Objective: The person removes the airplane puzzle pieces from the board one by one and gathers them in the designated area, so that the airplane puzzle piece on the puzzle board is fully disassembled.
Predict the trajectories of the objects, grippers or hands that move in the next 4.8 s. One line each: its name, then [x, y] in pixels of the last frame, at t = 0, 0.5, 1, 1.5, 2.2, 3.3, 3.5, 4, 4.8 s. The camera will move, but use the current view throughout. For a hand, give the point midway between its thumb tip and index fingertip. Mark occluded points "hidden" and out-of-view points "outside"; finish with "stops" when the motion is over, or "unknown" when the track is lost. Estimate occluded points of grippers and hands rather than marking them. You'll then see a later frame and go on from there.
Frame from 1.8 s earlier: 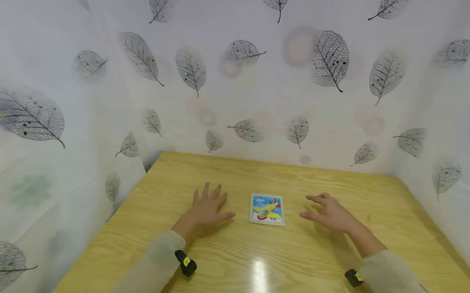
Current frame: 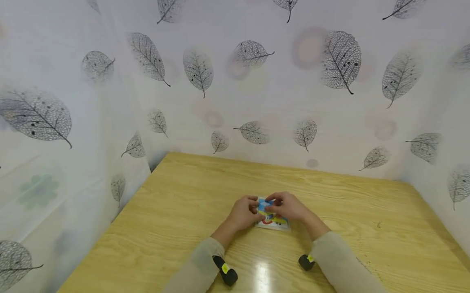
blue sky corner puzzle piece: [263, 203] [263, 204] [263, 204] [263, 203] [275, 204] [295, 205] [296, 205] hidden hidden
right hand: [265, 206] [265, 205] [263, 205] [267, 200] [279, 202] [296, 205] [297, 204] [289, 201] [266, 203]

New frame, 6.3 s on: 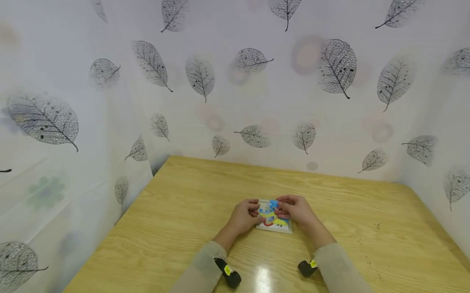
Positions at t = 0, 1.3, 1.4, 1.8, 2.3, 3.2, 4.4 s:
blue sky edge puzzle piece: [274, 204] [308, 206] [309, 207] [312, 208] [312, 209] hidden [314, 209]
right hand: [277, 202] [311, 202] [312, 202] [313, 206] [313, 204] [281, 206] [277, 210]

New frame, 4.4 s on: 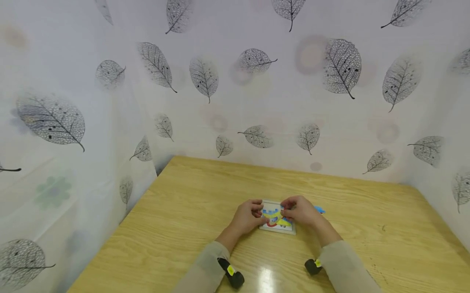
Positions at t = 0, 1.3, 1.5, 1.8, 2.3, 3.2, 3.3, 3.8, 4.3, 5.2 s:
red and yellow airplane tail puzzle piece: [285, 209] [288, 212] [290, 211] [297, 209] [313, 206] [336, 211] stops
right hand: [281, 210] [288, 208] [291, 207] [299, 204] [314, 201] [336, 210] [337, 211] [336, 210] [323, 203] [290, 207]

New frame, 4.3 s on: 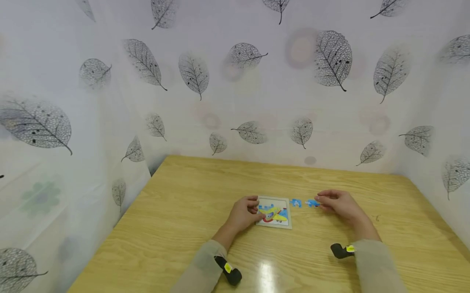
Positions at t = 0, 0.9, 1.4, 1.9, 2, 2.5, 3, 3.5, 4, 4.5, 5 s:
yellow wingtip puzzle piece: [264, 209] [264, 209] [264, 209] [264, 210] [264, 209] [264, 208] [272, 208] [288, 209] [295, 212] stops
right hand: [317, 197] [285, 202] [274, 205] [266, 208] [266, 208] [267, 207] [276, 207] [292, 208] [298, 213] stops

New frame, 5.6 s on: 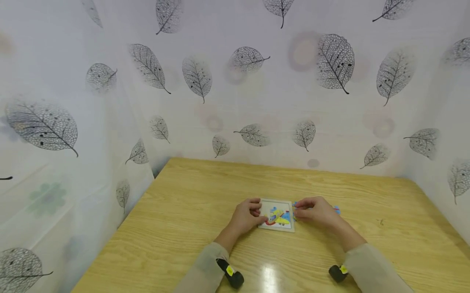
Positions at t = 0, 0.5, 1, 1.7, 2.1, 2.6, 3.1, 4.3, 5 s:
yellow airplane fuselage puzzle piece: [277, 213] [277, 213] [276, 213] [277, 211] [280, 213] [285, 214] [301, 213] [317, 217] [318, 218]
right hand: [294, 211] [279, 209] [274, 208] [277, 207] [282, 208] [290, 210] [305, 211] [319, 217] [315, 216]

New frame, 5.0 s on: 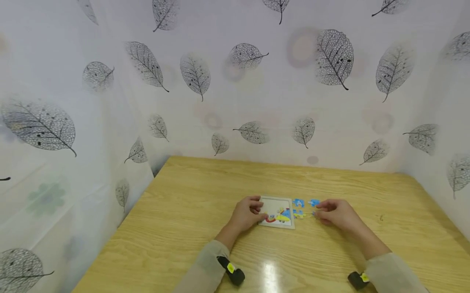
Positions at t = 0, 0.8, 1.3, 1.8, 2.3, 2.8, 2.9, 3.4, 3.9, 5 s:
blue puzzle piece with yellow tab: [286, 212] [286, 212] [286, 212] [286, 212] [285, 211] [294, 206] [297, 207] [314, 208] [331, 210] [334, 216]
right hand: [315, 213] [294, 209] [287, 211] [289, 211] [289, 209] [298, 205] [300, 205] [319, 205] [335, 207] [335, 216]

